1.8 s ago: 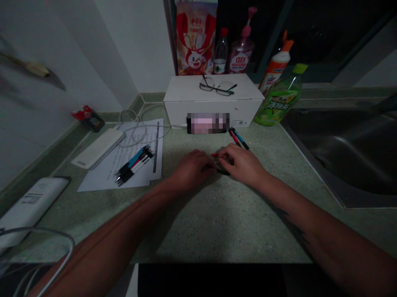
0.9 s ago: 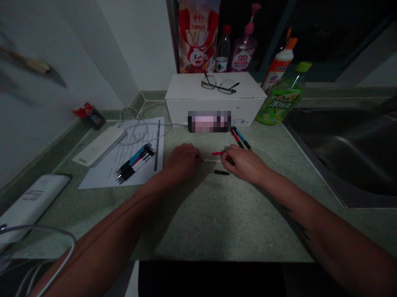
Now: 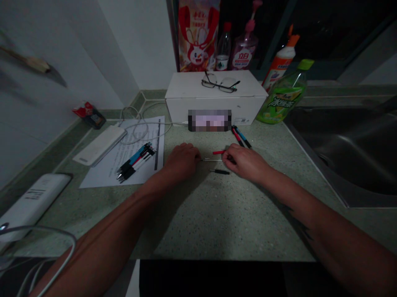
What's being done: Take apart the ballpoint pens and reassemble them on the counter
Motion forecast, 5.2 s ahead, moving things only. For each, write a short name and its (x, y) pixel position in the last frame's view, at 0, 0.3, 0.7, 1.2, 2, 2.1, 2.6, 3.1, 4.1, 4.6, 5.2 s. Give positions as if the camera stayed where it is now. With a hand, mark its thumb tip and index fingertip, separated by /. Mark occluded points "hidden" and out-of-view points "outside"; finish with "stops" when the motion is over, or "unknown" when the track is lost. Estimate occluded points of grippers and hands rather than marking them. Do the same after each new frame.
red pen barrel: (218, 153) (218, 153) (218, 153) (219, 156) (215, 156) (215, 155) (222, 146) (228, 141) (223, 141) (225, 140) (221, 149)
thin ink refill: (212, 160) (212, 160) (213, 161) (217, 165) (217, 165) (217, 165) (218, 167) (210, 142) (215, 142) (216, 140) hidden
black pen grip section: (221, 172) (221, 172) (221, 172) (221, 172) (221, 172) (221, 172) (221, 172) (221, 172) (219, 165) (203, 141) (209, 149)
left hand: (196, 158)/(198, 162) (198, 159)/(200, 162) (203, 159)/(204, 161) (204, 158)/(206, 161) (205, 155)/(205, 160) (205, 154)/(206, 159) (205, 163)/(206, 164) (193, 145)/(196, 149) (213, 164)/(215, 165) (195, 145)/(199, 145) (203, 150)/(207, 150)
right hand: (225, 159)/(225, 162) (225, 160)/(225, 163) (221, 162)/(222, 164) (221, 156)/(222, 155) (218, 157)/(218, 158) (217, 157)/(216, 157) (222, 149)/(219, 147) (230, 144)/(226, 143) (233, 150)/(217, 142) (236, 148)/(221, 140) (228, 152)/(213, 147)

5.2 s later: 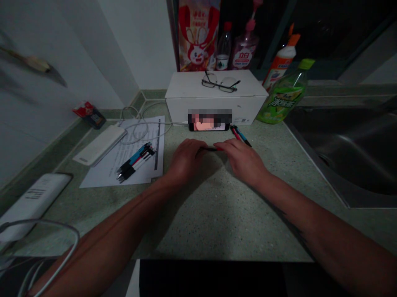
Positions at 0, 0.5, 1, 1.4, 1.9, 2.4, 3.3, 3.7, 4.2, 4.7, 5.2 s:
red pen barrel: (221, 149) (220, 151) (221, 151) (221, 150) (220, 151) (221, 151) (229, 145) (232, 141) (246, 134) (251, 133) (251, 133)
black pen grip section: (209, 148) (207, 150) (208, 150) (209, 150) (208, 150) (209, 151) (214, 155) (217, 152) (239, 148) (262, 144) (262, 144)
white pen with black grip: (138, 166) (138, 166) (138, 166) (138, 166) (138, 166) (138, 166) (138, 166) (138, 166) (138, 166) (154, 160) (170, 155)
left hand: (203, 150)/(207, 150) (203, 152)/(206, 147) (205, 152)/(205, 151) (204, 151)/(206, 150) (206, 152)/(208, 150) (205, 152)/(207, 153) (213, 161)/(213, 158) (213, 159)/(213, 156) (209, 156)/(211, 151) (160, 158)/(156, 161) (149, 160)/(147, 159)
right hand: (228, 152)/(213, 147) (224, 152)/(215, 152) (224, 152)/(214, 152) (224, 152)/(214, 152) (223, 152)/(214, 152) (223, 153)/(214, 153) (232, 136)/(231, 128) (223, 145)/(225, 128) (248, 131)/(247, 128) (264, 123)/(259, 122) (260, 125)/(257, 123)

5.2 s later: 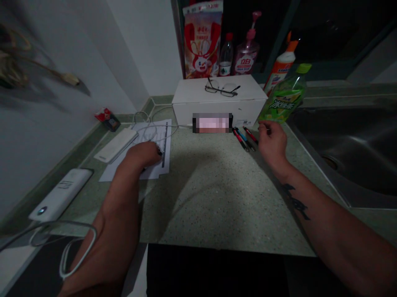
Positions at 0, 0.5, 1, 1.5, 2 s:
white pen with black grip: (175, 153) (189, 148) (214, 153) (216, 150) (218, 151)
left hand: (157, 159)/(155, 158) (186, 152)/(188, 150) (210, 158)/(209, 153) (203, 147)/(201, 158) (206, 150)/(205, 159)
right hand: (261, 126)/(257, 124) (223, 149)/(216, 144) (219, 155)/(214, 155) (221, 151)/(217, 149) (221, 153)/(219, 153)

